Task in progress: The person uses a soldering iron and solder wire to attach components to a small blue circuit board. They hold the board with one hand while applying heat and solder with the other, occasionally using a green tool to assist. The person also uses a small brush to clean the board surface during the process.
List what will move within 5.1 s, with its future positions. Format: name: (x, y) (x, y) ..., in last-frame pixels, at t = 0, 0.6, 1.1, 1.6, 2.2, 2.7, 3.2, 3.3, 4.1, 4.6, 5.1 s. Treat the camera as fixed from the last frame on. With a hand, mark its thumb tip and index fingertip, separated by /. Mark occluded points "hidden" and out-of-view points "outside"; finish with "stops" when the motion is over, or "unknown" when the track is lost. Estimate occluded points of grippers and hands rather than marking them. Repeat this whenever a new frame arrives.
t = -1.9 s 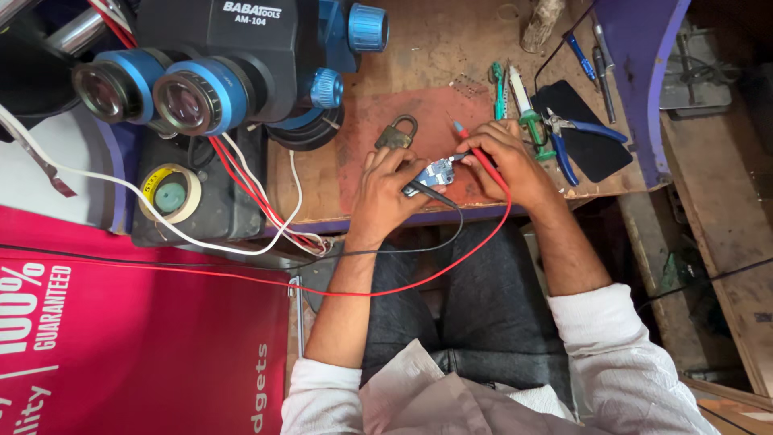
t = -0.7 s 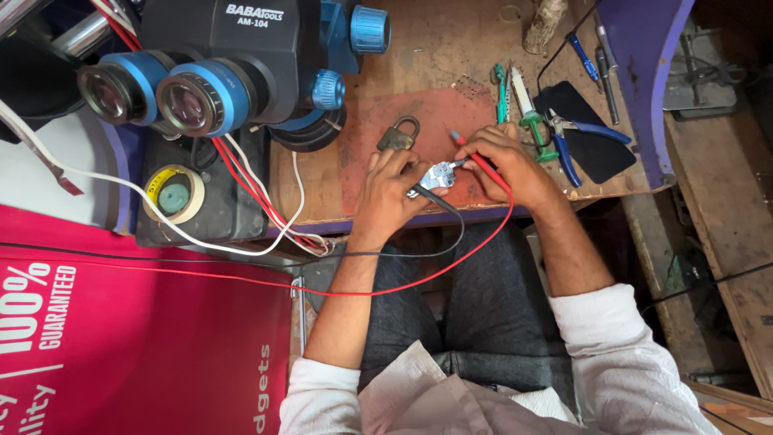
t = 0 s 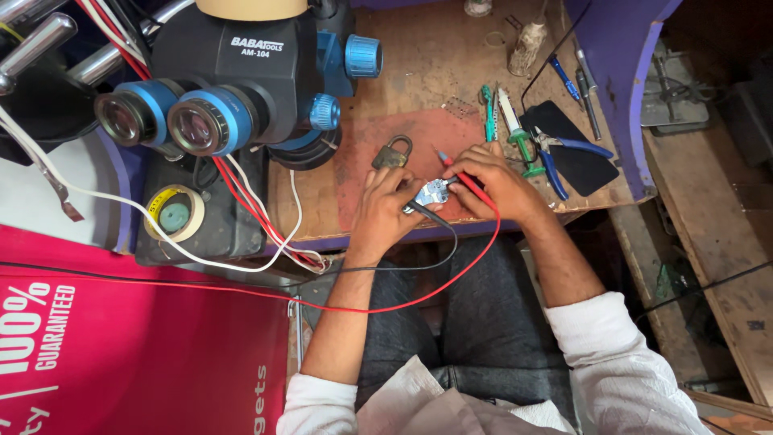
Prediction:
small blue circuit board: (429, 195) (429, 194) (430, 196) (413, 205) (413, 205) (413, 205) (413, 205) (413, 205) (423, 200) (432, 210) (425, 210)
red multimeter probe: (471, 185) (472, 186) (468, 186) (475, 175) (450, 221) (336, 363) hidden hidden hidden hidden hidden
black multimeter probe: (426, 213) (427, 212) (428, 215) (409, 213) (283, 335) (242, 416) hidden hidden hidden hidden hidden
black charging cable: (453, 180) (453, 181) (455, 182) (466, 173) (481, 161) (481, 161) (481, 161) (505, 195) (504, 191) (500, 182) (476, 189)
left hand: (437, 211)/(424, 184) (439, 212)/(425, 186) (437, 213)/(427, 188) (432, 216)/(408, 171) (257, 347)/(295, 326) (253, 408)/(249, 411) (386, 335)/(375, 332) (408, 355)/(391, 339) (432, 232)/(424, 209) (440, 225)/(432, 198) (435, 226)/(434, 197)
right hand: (453, 190)/(448, 178) (453, 191)/(446, 177) (456, 197)/(454, 179) (468, 184)/(455, 152) (447, 221)/(440, 216) (416, 294)/(404, 282) (543, 152)/(539, 139) (521, 162)/(530, 144) (539, 203)/(530, 189) (516, 152)/(519, 132) (528, 150)/(501, 125)

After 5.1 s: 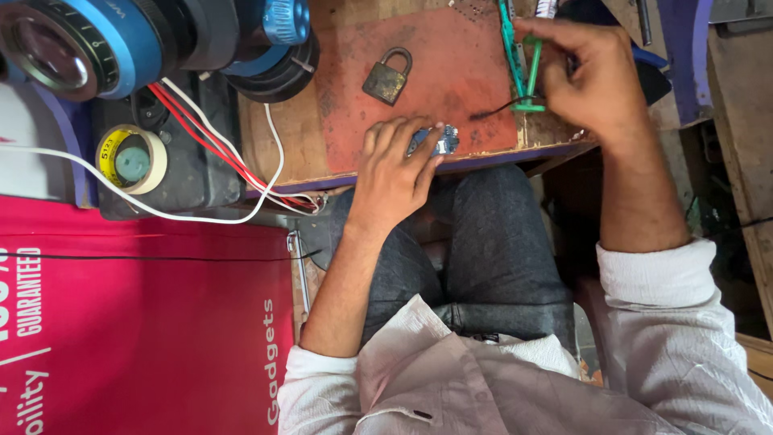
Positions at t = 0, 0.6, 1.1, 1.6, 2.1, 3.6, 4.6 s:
small blue circuit board: (428, 141) (428, 142) (441, 139) (464, 152) (526, 209) (461, 87) (456, 80)
black charging cable: (490, 112) (479, 99) (483, 92) (495, 130) (544, 130) (624, 126) (624, 126)
flux syringe with green plunger: (535, 43) (528, 47) (532, 57) (531, 50) (605, 68) (567, 125) (508, 131)
left hand: (440, 159)/(439, 123) (440, 158)/(427, 120) (460, 152)/(443, 99) (482, 166)/(483, 120) (532, 225)/(548, 185) (456, 127)/(449, 92) (452, 129)/(446, 93)
right hand: (560, 58)/(528, 24) (531, 57)/(521, 45) (520, 75)/(518, 64) (514, 94)/(507, 70) (577, 30)/(580, 17) (655, 172)/(531, 146) (572, 177)/(486, 160)

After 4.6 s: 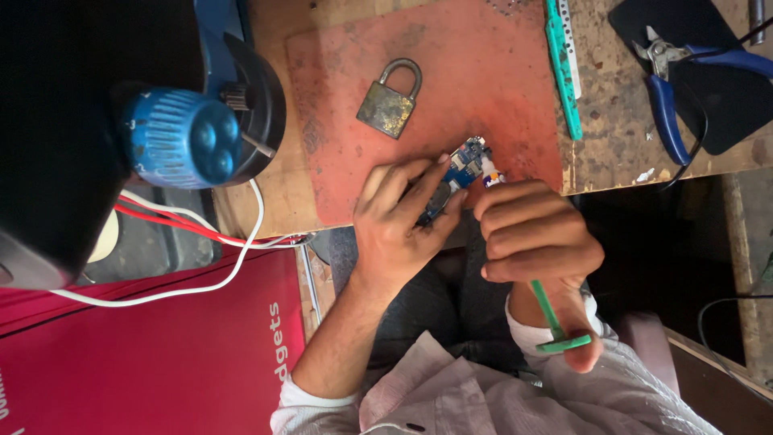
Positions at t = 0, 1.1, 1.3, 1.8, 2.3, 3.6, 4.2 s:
small blue circuit board: (454, 179) (457, 181) (455, 183) (462, 206) (460, 208) (448, 197) (440, 190)
flux syringe with green plunger: (525, 260) (519, 265) (587, 213) (652, 104) stops
black soldering iron: hidden hidden hidden hidden hidden (561, 257) (534, 257)
left hand: (455, 195)/(447, 157) (457, 197)/(446, 159) (457, 195)/(447, 159) (462, 213)/(456, 179) (461, 213)/(456, 180) (450, 206)/(436, 171) (441, 205)/(428, 169)
right hand: (608, 368)/(493, 268) (563, 385)/(488, 277) (594, 331)/(543, 222) (740, 198)/(735, 165) outside (515, 193)/(535, 174) (493, 196)/(503, 192)

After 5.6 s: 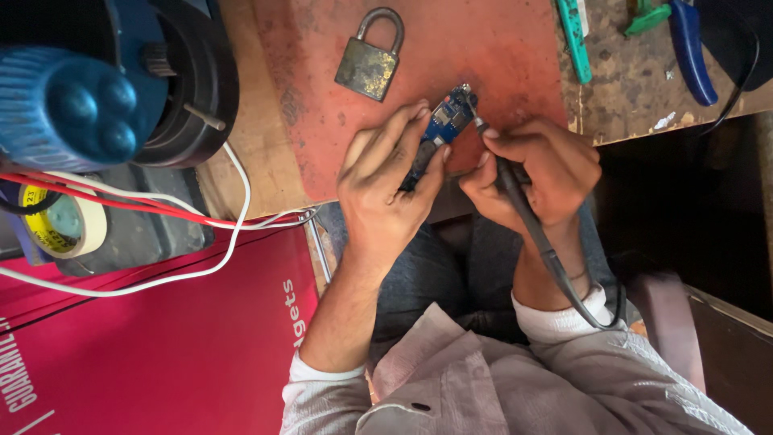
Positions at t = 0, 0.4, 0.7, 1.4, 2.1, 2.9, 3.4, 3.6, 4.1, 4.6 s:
small blue circuit board: (437, 133) (438, 133) (439, 133) (440, 133) (441, 134) (443, 128) (441, 128) (441, 130) (447, 118) (457, 102)
black soldering iron: (524, 208) (525, 206) (526, 207) (528, 210) (534, 207) (531, 203) (557, 195) (554, 189) (575, 176) (602, 161)
left hand: (439, 149)/(423, 112) (440, 150)/(425, 109) (440, 150)/(425, 109) (442, 150)/(426, 110) (443, 149)/(427, 111) (445, 146)/(430, 105) (442, 146)/(425, 105) (443, 145)/(425, 104) (450, 144)/(418, 97) (429, 145)/(416, 98)
right hand: (482, 141)/(498, 137) (482, 140)/(500, 136) (486, 142)/(503, 141) (489, 146)/(503, 141) (492, 141)/(504, 135) (488, 136)/(501, 134) (517, 129)/(528, 128) (520, 127)/(534, 123) (559, 107)/(560, 102) (592, 86)/(597, 67)

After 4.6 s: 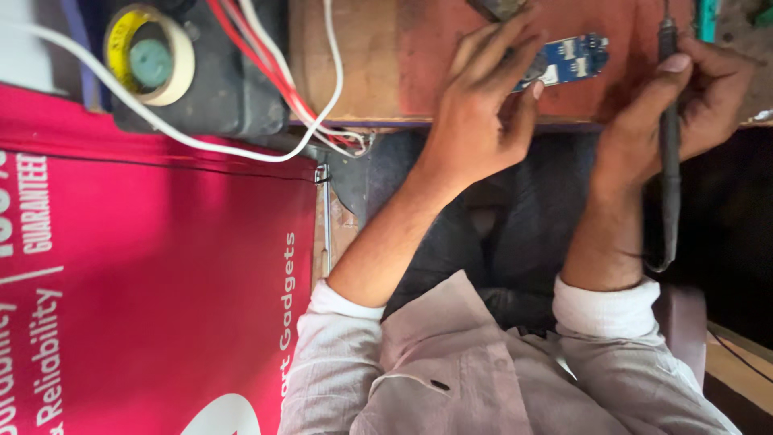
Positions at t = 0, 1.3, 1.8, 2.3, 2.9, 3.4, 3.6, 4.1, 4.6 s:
small blue circuit board: (556, 63) (535, 62) stops
black soldering iron: (669, 133) (655, 146) (638, 130) (640, 134) (630, 131) (635, 138) (643, 137) (677, 214) (695, 206)
teal solder wire spool: (150, 62) (150, 62) (150, 62) (139, 67) (144, 111) (147, 141) (177, 238) (498, 200) (520, 201)
masking tape roll: (150, 56) (150, 56) (150, 56) (148, 70) (124, 50) (132, 11) stops
left hand: (529, 90)/(540, 37) (359, 109)/(376, 102) (81, 100)/(66, 91) (172, 111)/(115, 84) (162, 67)/(52, 57) (175, 133)/(141, 126) (206, 230)/(185, 232) (536, 198)/(542, 180) (562, 198)/(573, 192)
right hand: (681, 62)/(680, 54) (664, 63)/(665, 57) (641, 63)/(643, 56) (642, 61)/(645, 53) (631, 64)/(635, 58) (641, 63)/(645, 53) (660, 67)/(660, 44) (624, 178)/(659, 143) (618, 185)/(663, 142)

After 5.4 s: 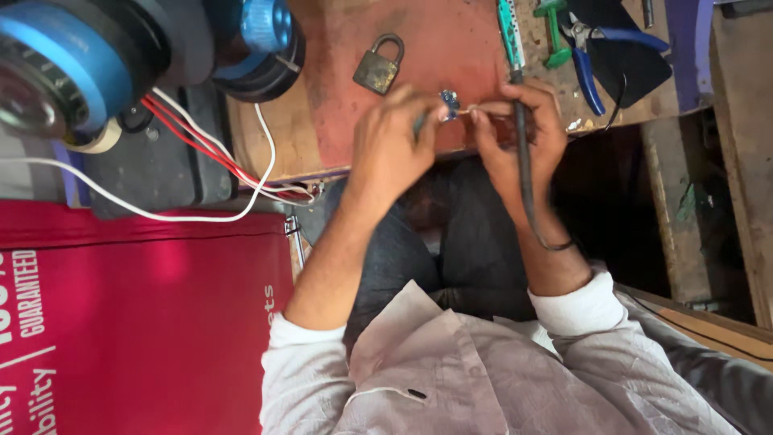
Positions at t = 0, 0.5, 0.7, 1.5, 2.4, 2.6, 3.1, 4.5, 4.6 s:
black soldering iron: (523, 151) (510, 132) (475, 152) (495, 124) (501, 178) (495, 176) (491, 176) stops
teal solder wire spool: (420, 120) (420, 68) (406, 74) (375, 130) (402, 149) (403, 146) (400, 145) (405, 140) (406, 140)
left hand: (440, 107)/(442, 99) (432, 75)/(430, 70) (420, 63)/(413, 62) (401, 110)/(396, 107) (416, 130)/(408, 133) (416, 128)/(411, 126) (414, 125)/(409, 124) (418, 118)/(414, 115) (416, 118)/(413, 116)
right hand: (480, 113)/(506, 86) (474, 102)/(492, 76) (427, 131)/(468, 90) (474, 120)/(474, 70) (453, 143)/(459, 132) (449, 143)/(455, 131) stops

